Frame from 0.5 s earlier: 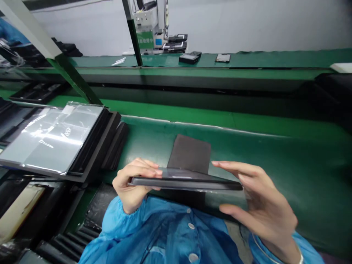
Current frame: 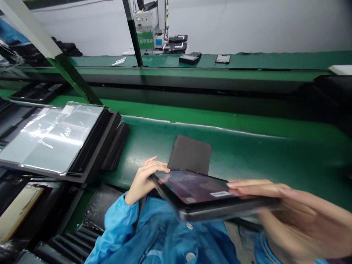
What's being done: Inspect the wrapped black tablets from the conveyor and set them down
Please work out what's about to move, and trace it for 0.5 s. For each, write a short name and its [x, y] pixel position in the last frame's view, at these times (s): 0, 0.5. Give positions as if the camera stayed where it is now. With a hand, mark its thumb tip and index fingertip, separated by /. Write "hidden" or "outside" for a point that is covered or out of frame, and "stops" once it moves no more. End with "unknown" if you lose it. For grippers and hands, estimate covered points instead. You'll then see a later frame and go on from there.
black tablet: [202, 193] [213, 198]
left hand: [171, 184]/[171, 176] [167, 189]/[180, 189]
right hand: [254, 194]/[280, 186] [246, 202]/[240, 192]

